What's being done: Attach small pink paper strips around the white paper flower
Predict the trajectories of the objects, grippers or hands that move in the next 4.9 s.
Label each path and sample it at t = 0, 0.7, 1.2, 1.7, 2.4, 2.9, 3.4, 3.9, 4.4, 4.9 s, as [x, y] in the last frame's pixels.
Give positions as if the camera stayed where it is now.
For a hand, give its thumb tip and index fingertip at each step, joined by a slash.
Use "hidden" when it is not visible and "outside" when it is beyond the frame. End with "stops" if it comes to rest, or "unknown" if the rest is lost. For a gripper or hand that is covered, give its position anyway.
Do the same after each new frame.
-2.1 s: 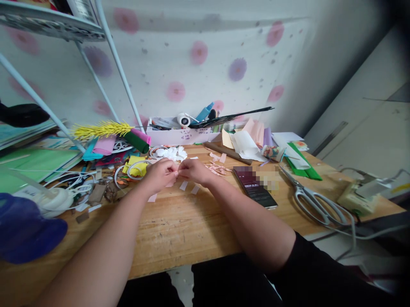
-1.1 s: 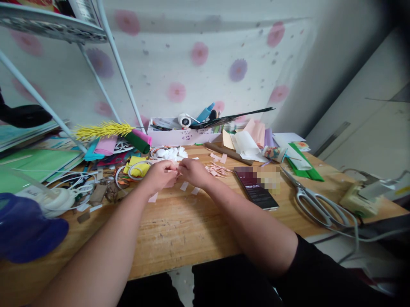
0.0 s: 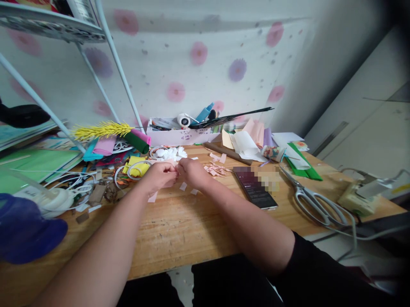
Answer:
left hand: [179, 174]/[175, 178] [178, 174]/[179, 174] [174, 163]/[172, 163] [175, 166]/[174, 168] [177, 167]/[176, 170] [177, 165]/[176, 171] [176, 165]/[176, 167] [175, 167]/[175, 168] [175, 168]/[174, 171] [174, 163]/[174, 171]
right hand: [178, 166]/[180, 171] [175, 163]/[181, 171] [173, 167]/[174, 165] [175, 169]/[175, 167] [178, 167]/[176, 168] [177, 170]/[174, 165] [178, 165]/[174, 165] stops

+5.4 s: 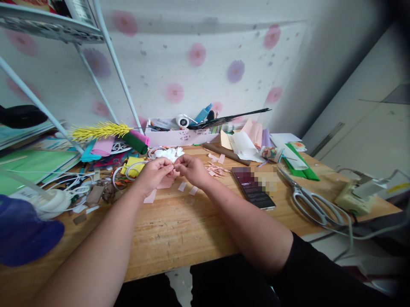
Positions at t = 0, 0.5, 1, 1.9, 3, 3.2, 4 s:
left hand: [174, 166]/[174, 170] [173, 164]/[172, 173] [174, 164]/[173, 171] [176, 169]/[175, 174] [171, 172]/[172, 179] [173, 170]/[175, 177] [175, 168]/[178, 174]

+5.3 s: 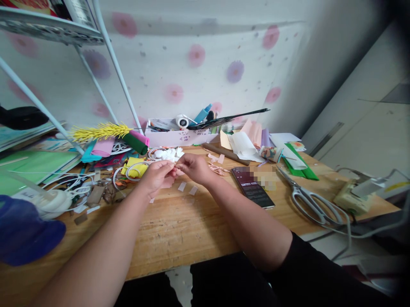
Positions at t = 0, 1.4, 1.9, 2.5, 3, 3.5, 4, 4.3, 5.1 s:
right hand: [178, 167]/[178, 168] [178, 157]/[183, 171] [175, 160]/[180, 168] [174, 165]/[178, 170] [175, 163]/[179, 168] [174, 162]/[178, 167] [176, 163]/[182, 170] stops

